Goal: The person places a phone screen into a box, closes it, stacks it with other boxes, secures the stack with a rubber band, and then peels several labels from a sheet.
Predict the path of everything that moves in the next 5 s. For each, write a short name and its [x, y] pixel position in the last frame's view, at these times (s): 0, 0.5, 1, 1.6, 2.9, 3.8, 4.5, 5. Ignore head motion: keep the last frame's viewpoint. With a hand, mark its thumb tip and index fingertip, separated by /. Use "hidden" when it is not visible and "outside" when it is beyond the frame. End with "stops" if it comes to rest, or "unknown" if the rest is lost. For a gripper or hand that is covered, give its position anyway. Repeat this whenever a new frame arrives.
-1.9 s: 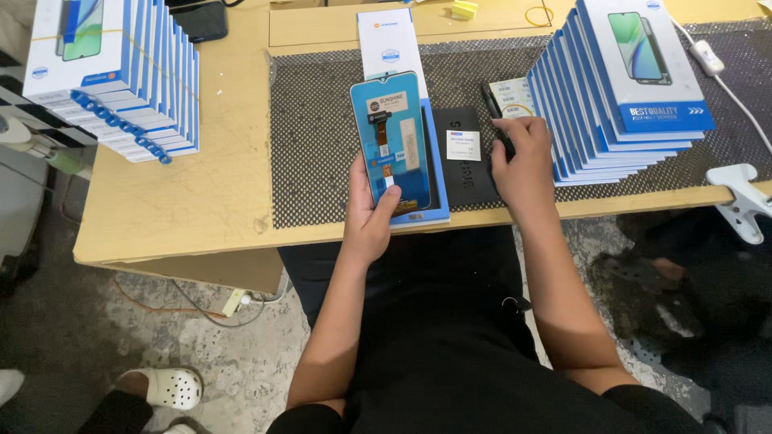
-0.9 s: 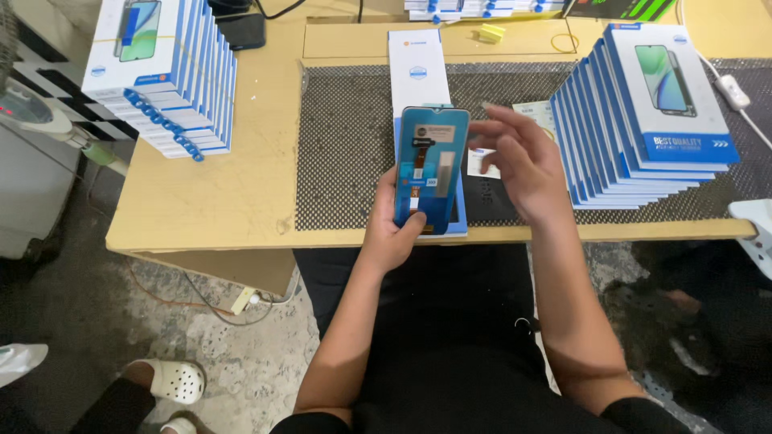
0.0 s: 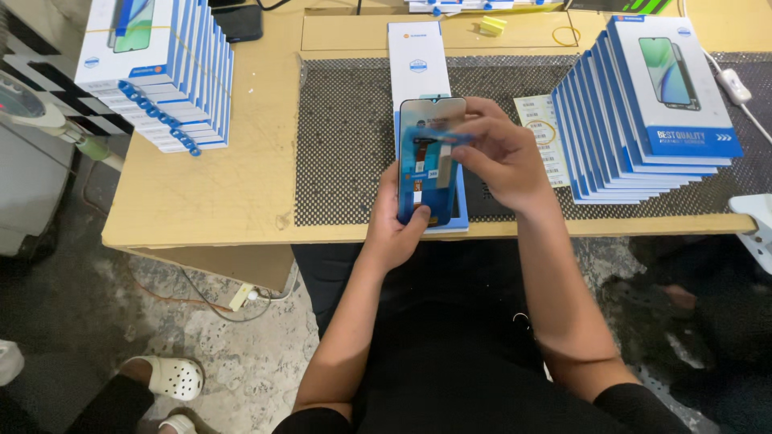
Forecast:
phone screen with blue film: [428, 162] [423, 160] [426, 162] [425, 163] [464, 202] stops
black pen: hidden [513, 145] [511, 141] [518, 143] [578, 243] [574, 237] [584, 238] [581, 239]
left hand: [426, 213]/[414, 164] [444, 242]/[401, 156] [433, 213]/[409, 159] [427, 212]/[403, 162] [459, 272]/[437, 205] [455, 271]/[433, 200] stops
right hand: [453, 155]/[448, 144] [457, 204]/[436, 208] [519, 170]/[520, 143] [509, 170]/[556, 80] [483, 237]/[501, 236] [474, 228]/[496, 234] [478, 231]/[506, 239] [478, 231]/[507, 239]

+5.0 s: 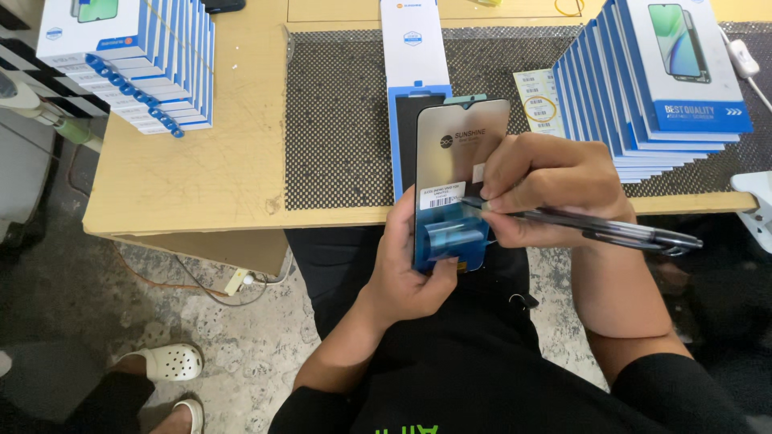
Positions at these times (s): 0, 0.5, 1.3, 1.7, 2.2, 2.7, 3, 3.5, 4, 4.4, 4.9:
phone screen with blue film: [458, 184] [457, 184] [426, 163] [416, 154] [433, 159] [433, 161] [430, 159] [442, 167] [455, 140] [451, 113] [430, 135]
black pen: [585, 224] [588, 220] [538, 137] [519, 128] [506, 110] stops
left hand: [448, 259]/[422, 185] [453, 262]/[426, 187] [441, 245]/[398, 166] [413, 206]/[392, 153] [426, 208]/[411, 156] [430, 215]/[415, 164] [430, 214]/[412, 162] [434, 219]/[421, 165] [477, 203]/[454, 127] [411, 141]/[410, 93] [402, 164]/[401, 126]
right hand: [472, 214]/[503, 222] [473, 216]/[501, 221] [536, 152]/[531, 94] [512, 150]/[527, 114] [455, 183]/[449, 173] [487, 217]/[454, 170] [483, 238]/[464, 172] [479, 208]/[463, 150] [451, 175]/[467, 115] [475, 126]/[463, 94] [454, 153]/[462, 112]

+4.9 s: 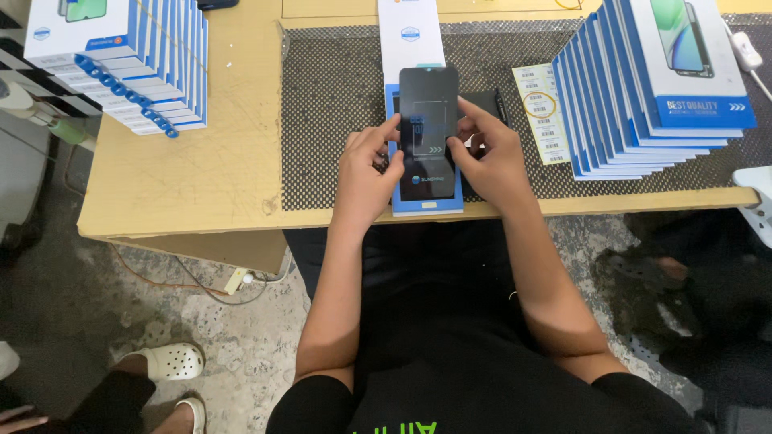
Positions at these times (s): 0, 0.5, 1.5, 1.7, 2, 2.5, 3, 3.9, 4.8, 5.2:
black insert card with white label: [479, 133] [479, 133] [479, 133] [486, 139] [485, 136] [488, 112] [421, 146] stops
left hand: [400, 162]/[399, 124] [400, 166]/[399, 134] [417, 183]/[422, 163] [416, 178]/[422, 165] [415, 174]/[420, 160] [409, 172]/[415, 157] [400, 165]/[408, 140] [417, 195]/[422, 141] [422, 199]/[423, 148] [439, 208]/[397, 142]
right hand: [453, 150]/[461, 108] [443, 158]/[439, 133] [486, 185]/[486, 148] [485, 203]/[482, 149] [497, 186]/[481, 155] [506, 157]/[494, 133] [428, 196]/[411, 176] [435, 190]/[419, 163] [436, 102]/[466, 49] [437, 99]/[446, 77]

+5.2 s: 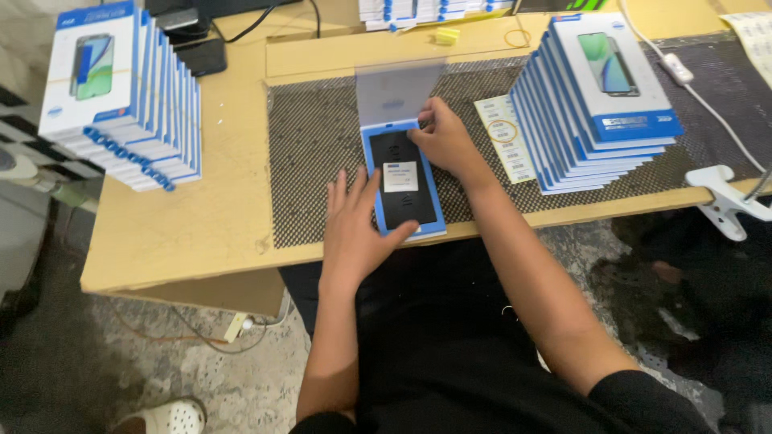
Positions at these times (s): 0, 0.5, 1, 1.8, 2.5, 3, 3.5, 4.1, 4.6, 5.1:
white and blue screen box: [403, 178] [400, 180] [415, 165] [619, 69] [610, 74] [610, 75] [472, 82] [372, 111] [364, 114] [366, 117]
stack of white and blue boxes: [589, 112] [589, 112] [589, 112] [589, 112] [591, 105] [594, 106] [467, 116] [374, 141] [373, 144] [369, 148]
left hand: [418, 233]/[375, 178] [412, 257]/[369, 193] [420, 239]/[410, 205] [602, 149]/[603, 101] [595, 96]/[535, 92] [589, 98]/[534, 95] [432, 115]/[425, 100] [301, 183]/[303, 118] [319, 192]/[312, 142] [359, 196]/[315, 155]
right hand: [410, 136]/[416, 116] [457, 237]/[429, 208] [450, 232]/[452, 199] [637, 152]/[664, 111] [709, 91]/[614, 90] [685, 92]/[609, 96] [541, 121]/[484, 114] [435, 158]/[418, 118] [398, 210]/[417, 137] [402, 208]/[420, 154]

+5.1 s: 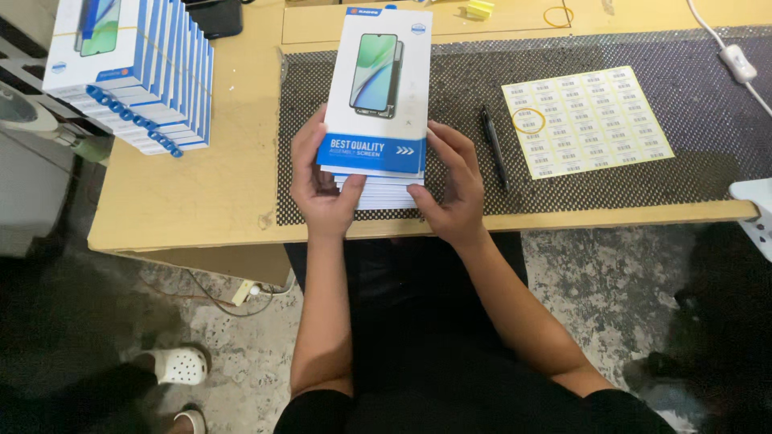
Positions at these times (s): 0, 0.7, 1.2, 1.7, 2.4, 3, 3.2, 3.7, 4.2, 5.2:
white and blue screen box: [378, 93] [375, 95] [375, 97] [369, 97] [362, 98] [361, 98] [360, 97] [361, 95] [361, 95] [372, 96]
left hand: [362, 180]/[319, 131] [358, 176]/[310, 124] [363, 177]/[295, 119] [347, 174]/[276, 121] [328, 174]/[263, 123] [326, 169]/[265, 121] [325, 170]/[270, 119] [340, 184]/[293, 142] [340, 185]/[306, 145] [297, 80]/[371, 103]
right hand: [408, 196]/[433, 139] [428, 194]/[434, 151] [442, 188]/[439, 156] [447, 182]/[442, 157] [448, 174]/[433, 157] [445, 174]/[428, 168] [443, 175]/[428, 168] [439, 191]/[432, 171] [442, 185]/[439, 168] [439, 70]/[392, 88]

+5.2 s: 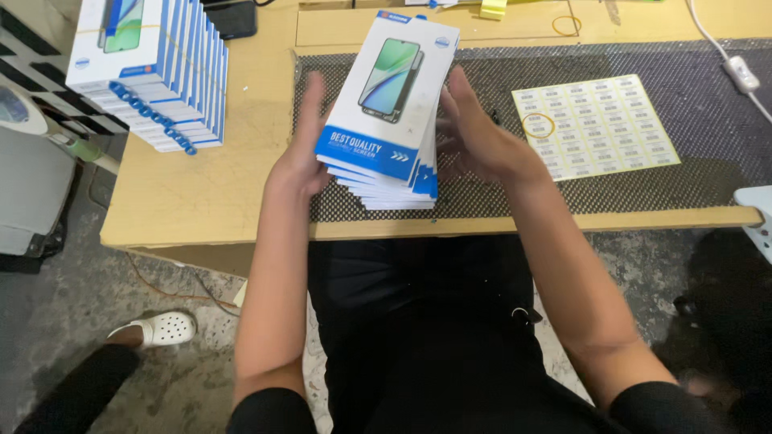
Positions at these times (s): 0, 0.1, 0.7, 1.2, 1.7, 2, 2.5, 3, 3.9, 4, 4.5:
white and blue screen box: [388, 99] [399, 95] [463, 90] [487, 88] [493, 92] [500, 88] [488, 79] [428, 92] hidden hidden hidden
stack of white and blue boxes: [391, 133] [396, 129] [394, 140] [390, 136] [390, 136] [390, 136] [390, 136] [390, 136] [398, 138] [399, 139] [401, 147]
screen box with blue tape and rubber band: hidden hidden hidden [400, 119] [429, 101] [431, 99] [387, 91] [344, 80] [400, 83] [403, 83] [413, 95]
left hand: [316, 82]/[385, 106] [360, 88]/[403, 95] [387, 135]/[369, 78] [373, 144]/[383, 111] [399, 149]/[401, 111] [388, 118]/[398, 126] [357, 127]/[343, 101] [308, 123]/[292, 82] [374, 112]/[341, 64] [348, 88]/[330, 70] [360, 104]/[411, 114]
right hand: [459, 74]/[407, 92] [448, 68]/[386, 122] [485, 84]/[458, 90] [507, 89]/[480, 87] [508, 98]/[475, 79] [517, 94]/[484, 76] [505, 78]/[479, 71] [444, 96]/[440, 47] [434, 80]/[449, 50] [430, 94]/[465, 77] [444, 118]/[402, 121]

